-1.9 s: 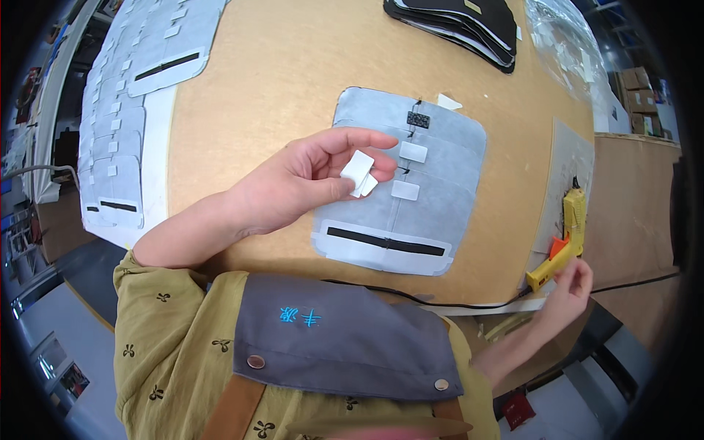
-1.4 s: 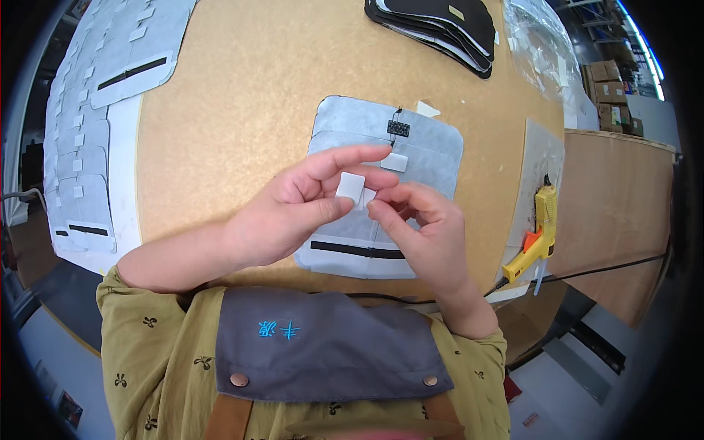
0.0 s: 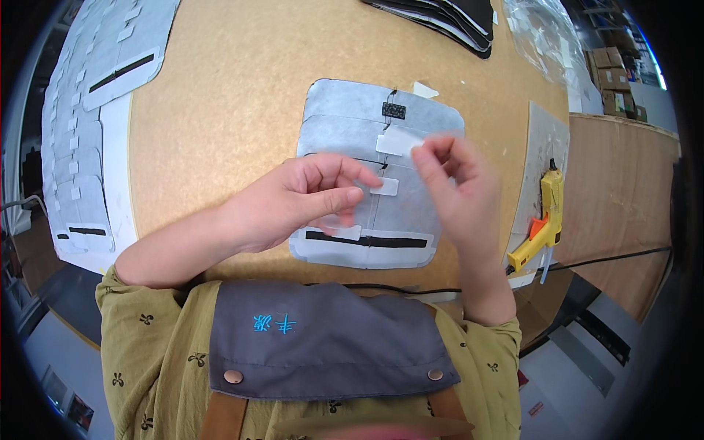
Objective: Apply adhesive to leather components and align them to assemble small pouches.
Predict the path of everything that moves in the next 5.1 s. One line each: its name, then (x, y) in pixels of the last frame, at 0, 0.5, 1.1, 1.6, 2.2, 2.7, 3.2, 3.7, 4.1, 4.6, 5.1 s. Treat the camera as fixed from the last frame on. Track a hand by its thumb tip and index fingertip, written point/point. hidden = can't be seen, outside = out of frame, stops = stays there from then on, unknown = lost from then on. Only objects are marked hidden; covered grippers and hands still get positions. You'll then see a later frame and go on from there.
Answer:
small white rectangular tab: (403, 141) (395, 108) (397, 110) (398, 109) (399, 109) (395, 113) (401, 115) stops
small white rectangular tab: (347, 232) (347, 232) (347, 232) (347, 232) (347, 232) (347, 232) (350, 231) (331, 223) (299, 171) hidden hidden
left hand: (355, 197)/(373, 190) (360, 114)/(371, 101) (358, 127)/(388, 114) (358, 128)/(385, 111) (357, 125)/(392, 110) (356, 127)/(383, 117) (337, 250)/(350, 223) (322, 217)/(332, 221) (316, 136)/(296, 172) (362, 159)/(387, 143) (345, 192)/(382, 178)
right hand: (416, 153)/(419, 155) (407, 114)/(413, 120) (412, 116)/(418, 116) (396, 169)/(408, 126) (402, 153)/(408, 113) (404, 158)/(404, 121) (403, 153)/(403, 116) (402, 150)/(409, 104) (398, 153)/(396, 114) (403, 181)/(403, 142) (408, 209)/(401, 177)

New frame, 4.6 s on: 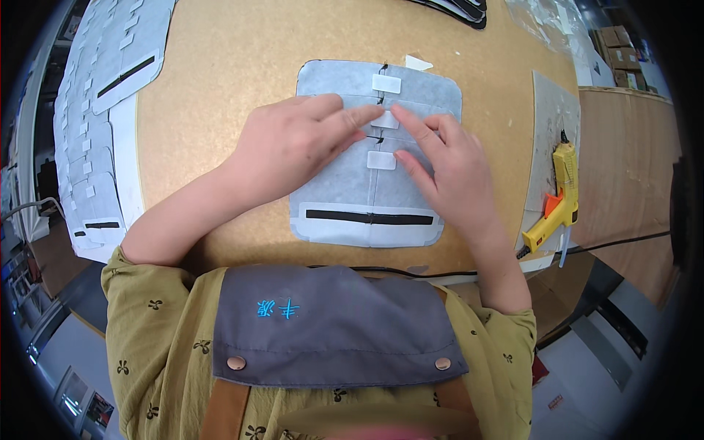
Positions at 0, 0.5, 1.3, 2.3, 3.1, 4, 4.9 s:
grey leather panel assembly with white tabs: (375, 154) (375, 154) (378, 155) (144, 108) (106, 109) stops
bunch of small white tabs: hidden hidden hidden hidden hidden (245, 154) (258, 142)
small white rectangular tab: (386, 84) (386, 84) (386, 84) (134, 61) (110, 72) stops
left hand: (356, 134)/(379, 116) (344, 170)/(378, 152) (336, 84)/(315, 68) (105, 115)/(98, 130) (140, 91)/(156, 81) (280, 127)/(304, 118) (282, 117)/(307, 124)
right hand: (403, 156)/(398, 116) (409, 184)/(397, 150) (429, 201)/(432, 169) (454, 214)/(452, 202) (475, 138)/(478, 114) outside outside

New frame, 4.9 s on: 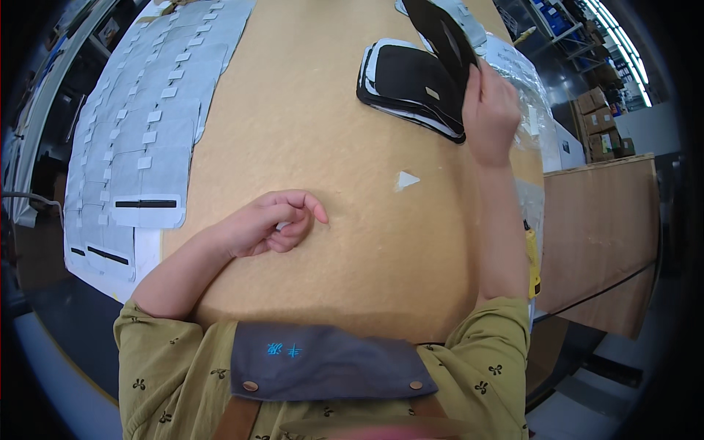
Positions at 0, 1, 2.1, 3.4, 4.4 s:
grey and black leather panel with two patches: (445, 46) (349, 243) (355, 250) (367, 262) (367, 262)
grey and black leather panel with one patch: (409, 75) (409, 75) (409, 75) (417, 74) (505, 163)
left hand: (304, 210)/(322, 219) (309, 193)/(308, 224) (317, 191)/(312, 195) (325, 234)/(334, 208) (333, 207)/(340, 177)
right hand: (466, 76)/(469, 66) (368, 210)/(374, 202) (354, 312)/(350, 311) (423, 94)/(426, 76) (539, 159)/(537, 140)

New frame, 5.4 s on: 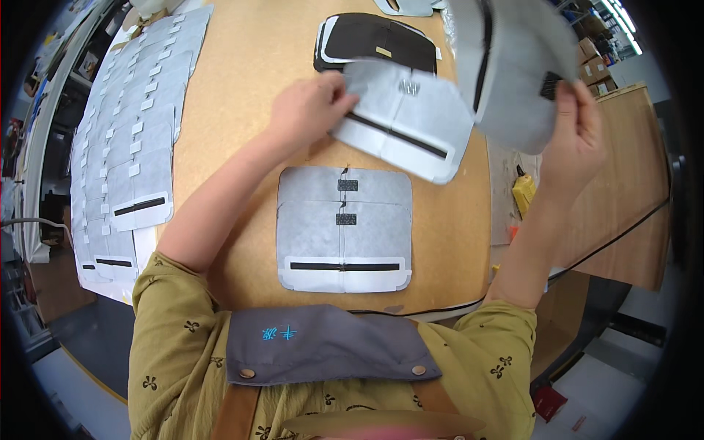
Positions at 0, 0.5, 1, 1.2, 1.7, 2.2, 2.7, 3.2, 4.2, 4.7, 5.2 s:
yellow hot glue gun: (523, 200) (523, 200) (523, 200) (523, 200) (523, 200) (523, 200) (523, 200) (523, 200) (530, 209) (584, 286) (555, 267)
grey and black leather panel with one patch: (515, 71) (479, 121) (340, 296) (325, 295) (342, 264) (346, 266) stops
grey and black leather panel with one patch: (403, 118) (348, 64) (355, 60) stops
left hand: (354, 96)/(334, 100) (313, 56)/(294, 62) (298, 284)/(307, 287) (273, 285)/(284, 285) (284, 256)/(271, 263) (289, 265)/(278, 253) (302, 233)/(296, 202) (310, 232)/(305, 202) (240, 221)/(258, 199) (282, 229)/(277, 224) (337, 159)/(338, 149)
right hand: (556, 84)/(556, 69) (535, 119)/(529, 103) (362, 281)/(357, 274) (383, 289)/(377, 281) (395, 234)/(408, 231) (398, 238)/(412, 235) (369, 221)/(392, 176) (382, 220)/(404, 177) (518, 234)/(517, 231) (549, 299)/(562, 269) (527, 288)/(533, 247)

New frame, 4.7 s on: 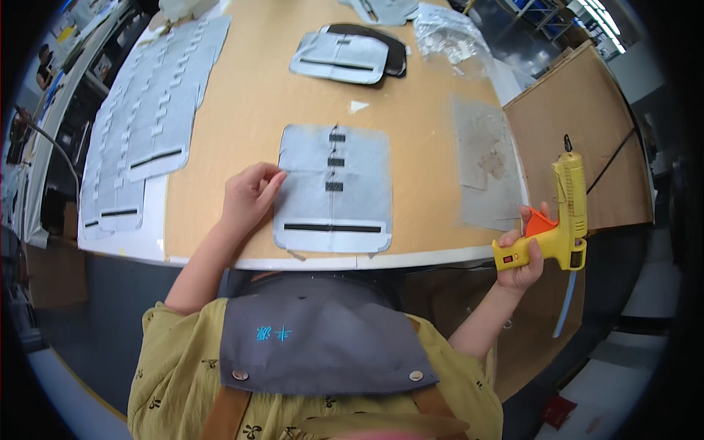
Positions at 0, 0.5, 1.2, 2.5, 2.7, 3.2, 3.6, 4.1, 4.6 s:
yellow hot glue gun: (565, 218) (533, 208) (513, 213) stops
left hand: (281, 174)/(277, 172) (327, 106)/(328, 100) (400, 56)/(395, 50) (438, 57)/(434, 49) (433, 49)/(427, 41) (458, 59)/(438, 54) (447, 51)/(438, 39) (447, 31)/(448, 31) (439, 25)/(441, 30)
right hand: (533, 234)/(541, 209) (509, 228)/(508, 194) (505, 231)/(497, 206) (504, 228)/(491, 205) stops

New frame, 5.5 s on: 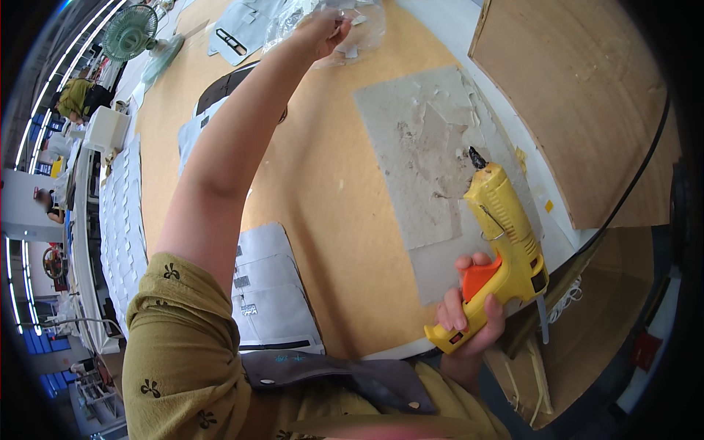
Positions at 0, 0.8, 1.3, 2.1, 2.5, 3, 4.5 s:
yellow hot glue gun: (506, 251) (509, 247) (512, 237) (507, 238) (503, 240) (512, 243) (520, 245)
bunch of small white tabs: hidden (278, 195) (236, 324) (307, 272) (231, 305) (205, 315) (297, 217)
left hand: (345, 12)/(347, 15) (283, 147)/(314, 180) (232, 285)/(247, 327) (312, 262)/(351, 245) (232, 274)/(234, 276) (195, 285)/(195, 281) (308, 215)/(311, 223)
right hand: (495, 297)/(477, 251) (500, 286)/(480, 245) (504, 266)/(488, 223) (500, 264)/(480, 223) (497, 267)/(478, 225) (513, 272)/(498, 232) (525, 268)/(502, 224)

